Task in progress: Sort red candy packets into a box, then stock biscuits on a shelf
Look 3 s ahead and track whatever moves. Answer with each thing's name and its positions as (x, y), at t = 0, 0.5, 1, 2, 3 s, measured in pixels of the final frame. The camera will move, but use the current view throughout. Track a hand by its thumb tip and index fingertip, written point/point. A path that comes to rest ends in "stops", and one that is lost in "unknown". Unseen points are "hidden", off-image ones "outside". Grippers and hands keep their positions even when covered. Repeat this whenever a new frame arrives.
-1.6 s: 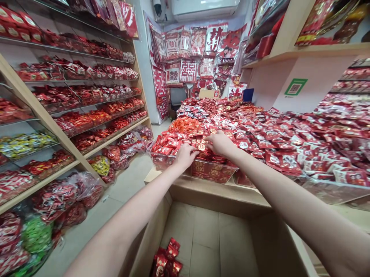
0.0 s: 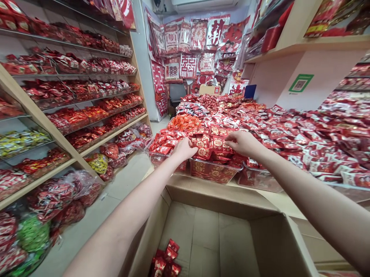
left hand: (196, 149)/(192, 147) (203, 149)/(201, 146) (203, 151)/(202, 145) (197, 132)/(201, 131) (196, 130)/(201, 127)
right hand: (227, 141)/(225, 142) (220, 142)/(219, 142) (209, 140)/(208, 139) (221, 112)/(220, 114) (225, 121)/(223, 121)

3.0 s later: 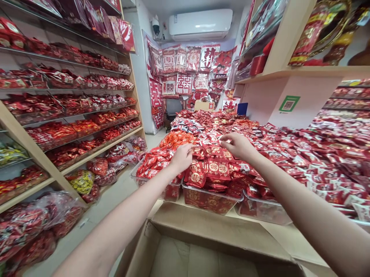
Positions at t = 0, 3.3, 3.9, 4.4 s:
red candy packet with gold emblem: hidden outside (224, 254) (216, 258)
right hand: (223, 143)/(220, 142) (226, 268)/(222, 257) (236, 253)/(233, 251) (229, 258)/(226, 262)

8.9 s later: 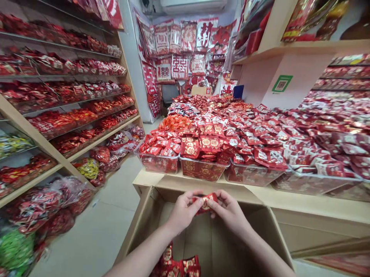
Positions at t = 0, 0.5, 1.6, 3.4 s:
red candy packet with gold emblem: (205, 202) (204, 210) (177, 134) hidden
left hand: (205, 199)/(205, 192) (206, 213)/(208, 200) (178, 135)/(174, 126) (196, 164)/(197, 147)
right hand: (210, 200)/(212, 201) (206, 208)/(207, 213) (187, 152)/(188, 150) (206, 255)/(196, 249)

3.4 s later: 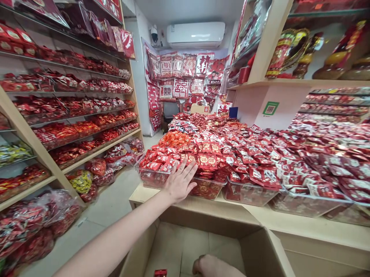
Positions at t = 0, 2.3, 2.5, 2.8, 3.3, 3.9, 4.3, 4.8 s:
red candy packet with gold emblem: hidden hidden hidden (198, 228) (200, 218) (198, 209) (203, 222) (191, 154)
left hand: (195, 180)/(197, 164) (187, 273)/(191, 252) (189, 251)/(192, 240) (198, 222)/(199, 216) (198, 213)/(197, 204) (197, 206)/(196, 196) (205, 221)/(203, 201) (195, 154)/(191, 152)

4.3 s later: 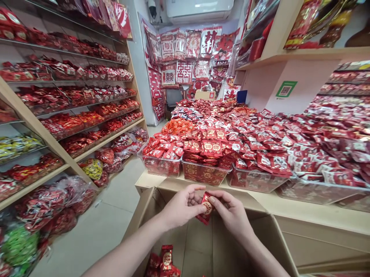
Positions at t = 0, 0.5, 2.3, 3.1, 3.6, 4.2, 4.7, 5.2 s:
red candy packet with gold emblem: (205, 208) (193, 142) hidden hidden hidden hidden hidden hidden
red candy packet with gold emblem: hidden hidden hidden (207, 202) (202, 209) (203, 200) (202, 200) (198, 198)
left hand: (208, 207)/(206, 188) (197, 141)/(194, 139) (191, 225)/(194, 224) (207, 203)/(211, 201) (202, 203)/(206, 206) (203, 203)/(201, 199) (199, 199)/(196, 196) (194, 195)/(190, 187)

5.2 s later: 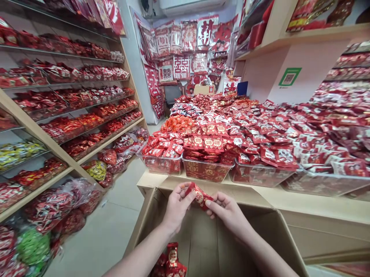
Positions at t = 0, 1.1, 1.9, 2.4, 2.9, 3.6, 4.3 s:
red candy packet with gold emblem: (199, 196) (200, 136) (199, 141) (205, 141) (212, 140) (211, 143) (211, 143)
left hand: (195, 193)/(191, 185) (207, 133)/(201, 128) (198, 145)/(201, 140) (205, 139)/(201, 134) (213, 137)/(210, 130) (214, 124)/(206, 124) (214, 120)/(214, 118)
right hand: (206, 201)/(210, 205) (203, 204)/(205, 213) (202, 206)/(205, 214) (202, 210)/(205, 217) (204, 217)/(201, 220) (204, 224)/(200, 223) (205, 227)/(203, 225)

